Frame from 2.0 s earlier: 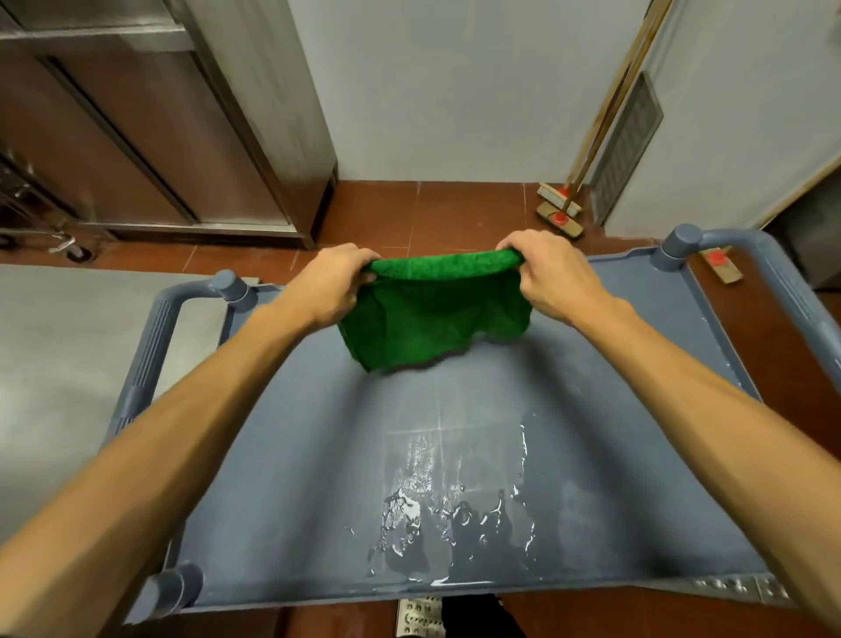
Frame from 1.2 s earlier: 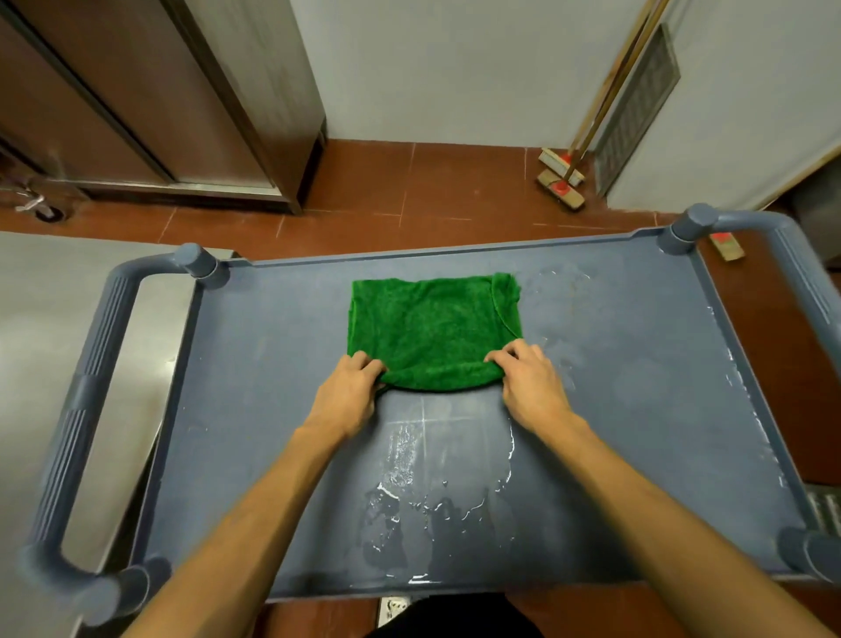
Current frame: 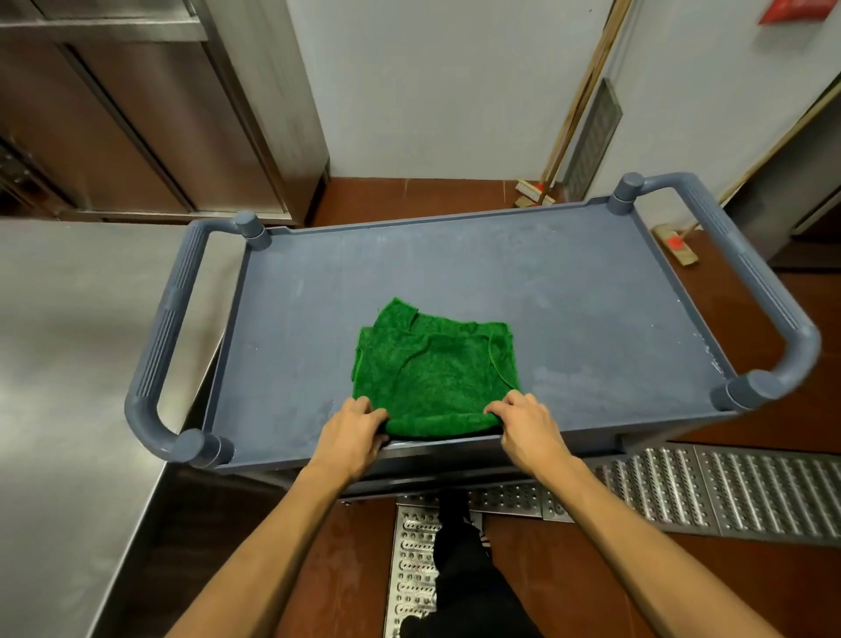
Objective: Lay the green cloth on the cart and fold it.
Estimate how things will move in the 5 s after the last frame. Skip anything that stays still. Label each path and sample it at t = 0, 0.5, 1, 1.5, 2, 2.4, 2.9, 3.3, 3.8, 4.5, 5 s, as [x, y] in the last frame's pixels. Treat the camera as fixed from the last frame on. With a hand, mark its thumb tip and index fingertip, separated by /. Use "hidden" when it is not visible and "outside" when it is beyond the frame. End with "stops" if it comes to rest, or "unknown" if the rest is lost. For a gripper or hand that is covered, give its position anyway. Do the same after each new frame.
green cloth: [436, 374] [440, 365] [443, 361] [443, 354] [441, 358] [442, 382] [444, 395] [440, 398] [429, 401] [430, 394] [430, 391]
left hand: [383, 433]/[381, 418] [387, 400]/[389, 392] [394, 336]/[400, 324] [405, 379]/[405, 360] [410, 387]/[404, 370] [411, 417]/[405, 402] [411, 436]/[406, 425] [401, 444]/[388, 424] [379, 373]/[363, 368] [396, 433]/[390, 388] [381, 365]/[374, 368]
right hand: [510, 421]/[485, 401] [500, 413]/[488, 400] [480, 352]/[480, 337] [477, 399]/[477, 390] [491, 405]/[469, 377] [492, 421]/[467, 406] [498, 428]/[467, 418] [504, 414]/[486, 388] [475, 360]/[480, 354] [464, 425]/[460, 364] [470, 393]/[471, 388]

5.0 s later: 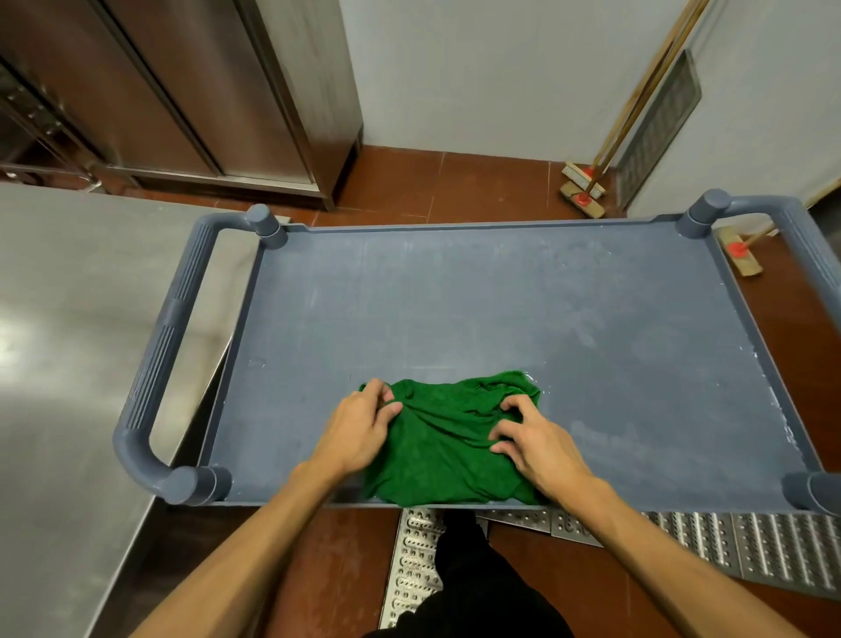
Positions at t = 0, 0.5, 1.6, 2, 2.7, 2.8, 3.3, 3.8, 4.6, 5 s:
green cloth: [448, 438] [459, 375] [558, 258] [665, 100] [586, 284] [586, 291] [590, 313] [592, 354] [604, 422] [613, 488]
left hand: [395, 404]/[387, 407] [413, 353]/[391, 328] [475, 167]/[450, 159] [588, 24]/[561, 15] [544, 339]/[530, 330] [544, 351]/[531, 344] [547, 387]/[530, 378] [540, 431]/[528, 417] [532, 486]/[512, 489] [536, 544]/[510, 561]
right hand: [493, 443]/[494, 437] [553, 303]/[547, 304] [698, 142]/[699, 126] outside [643, 346]/[626, 323] [644, 350]/[628, 323] [658, 386]/[643, 357] [663, 433]/[652, 402] [673, 503]/[665, 468] [690, 558]/[677, 516]

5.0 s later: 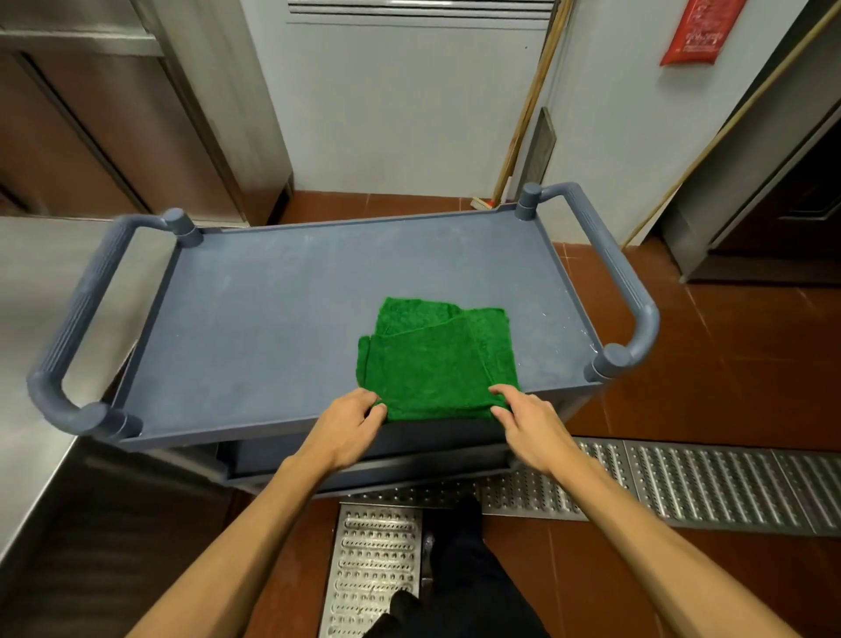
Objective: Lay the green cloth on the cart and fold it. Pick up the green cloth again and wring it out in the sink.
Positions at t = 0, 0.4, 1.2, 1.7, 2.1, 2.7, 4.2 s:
green cloth: [439, 362] [442, 386] [391, 533] outside outside hidden hidden
left hand: [380, 402]/[368, 427] [381, 419]/[365, 448] [304, 572]/[301, 603] outside unknown
right hand: [496, 404]/[493, 383] [505, 421]/[499, 402] [463, 513]/[450, 499] outside outside unknown

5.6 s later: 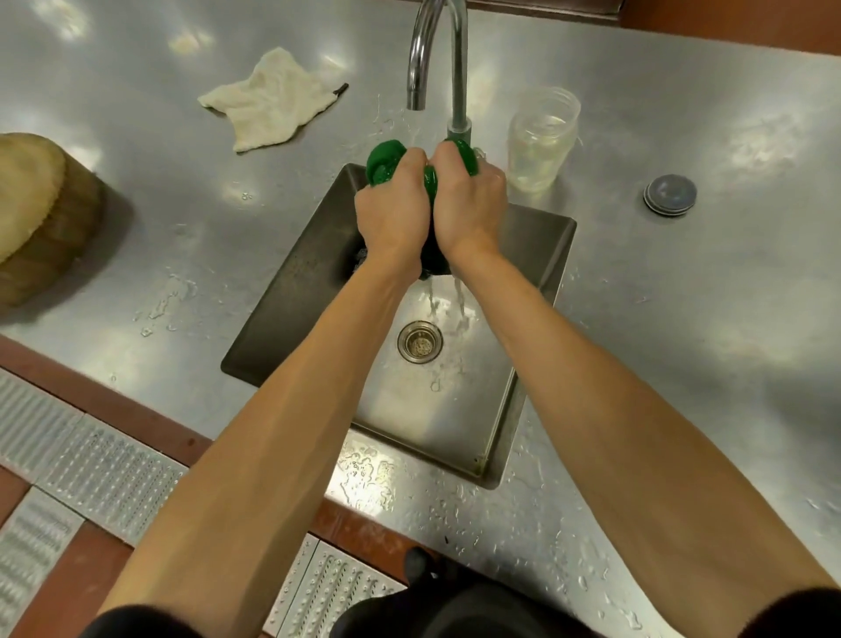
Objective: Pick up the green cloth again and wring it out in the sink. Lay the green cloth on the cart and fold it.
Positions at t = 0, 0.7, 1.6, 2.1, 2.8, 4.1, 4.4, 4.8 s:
green cloth: [423, 178] [406, 237] [410, 196] [409, 174] [435, 200] [820, 623] outside hidden
left hand: [422, 168]/[423, 184] [391, 171]/[425, 186] [440, 168]/[403, 190] [432, 174]/[406, 151] [445, 206]/[438, 182] outside unknown
right hand: [439, 154]/[434, 186] [443, 249]/[400, 155] [389, 256]/[411, 244] [398, 242]/[405, 241] [411, 273]/[406, 258] [790, 617]/outside outside unknown

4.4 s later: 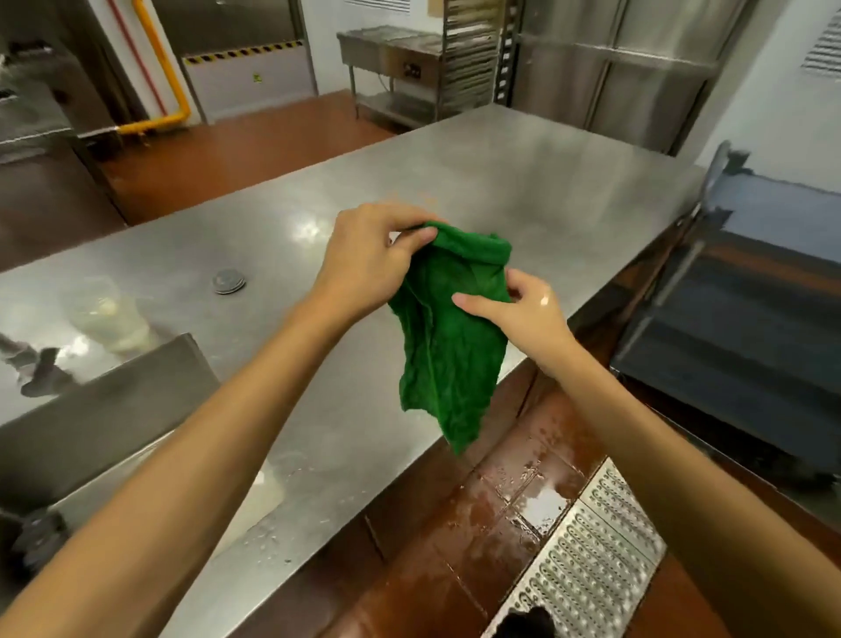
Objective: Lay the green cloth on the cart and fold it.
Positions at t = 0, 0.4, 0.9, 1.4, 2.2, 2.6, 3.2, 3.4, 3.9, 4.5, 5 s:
green cloth: [452, 329] [736, 325] outside outside outside outside outside outside outside [810, 196] [808, 204]
left hand: [428, 230]/[442, 223] [771, 202]/[759, 222] outside outside outside outside outside outside outside [768, 208]/[756, 207] [765, 215]/[751, 214]
right hand: [456, 297]/[471, 285] [726, 318]/[725, 304] outside outside outside outside outside outside outside [838, 238]/[834, 234] [836, 247]/[833, 245]

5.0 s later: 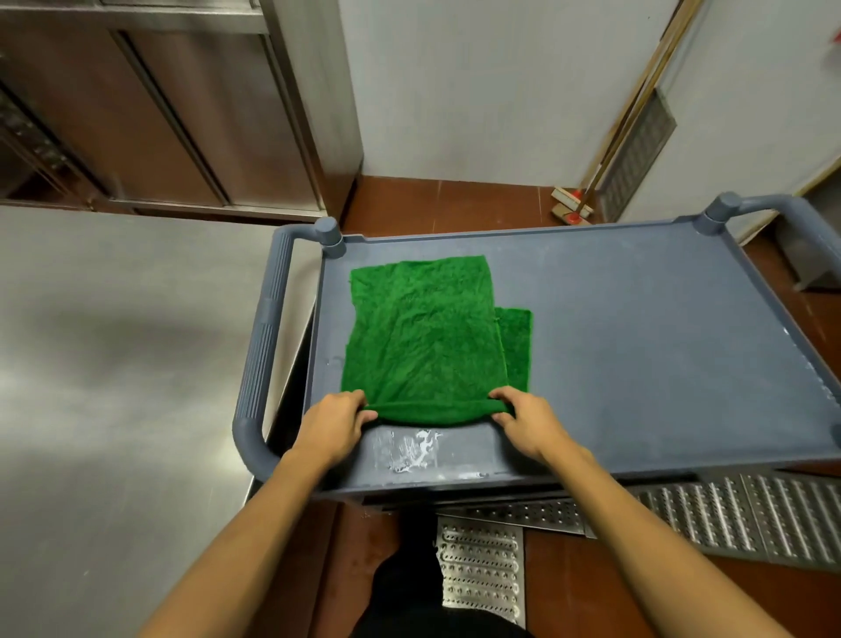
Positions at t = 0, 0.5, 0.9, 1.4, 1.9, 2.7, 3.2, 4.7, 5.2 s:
green cloth: [430, 343] [434, 411] [434, 453] [426, 415] [428, 404] [464, 478] [539, 442] [539, 265] [546, 276]
left hand: [376, 409]/[357, 414] [366, 468]/[347, 480] [354, 463]/[337, 472] [360, 384]/[351, 370] [384, 450]/[378, 447] [407, 456]/[399, 456] [515, 416]/[469, 400] [500, 301]/[500, 293] [508, 317]/[508, 308]
right hand: [495, 416]/[492, 396] [513, 463]/[511, 445] [529, 454]/[518, 449] [477, 377]/[477, 360] [469, 441]/[464, 434] [515, 459]/[518, 449] [595, 435]/[619, 418] [587, 300]/[565, 268] [593, 312]/[571, 284]

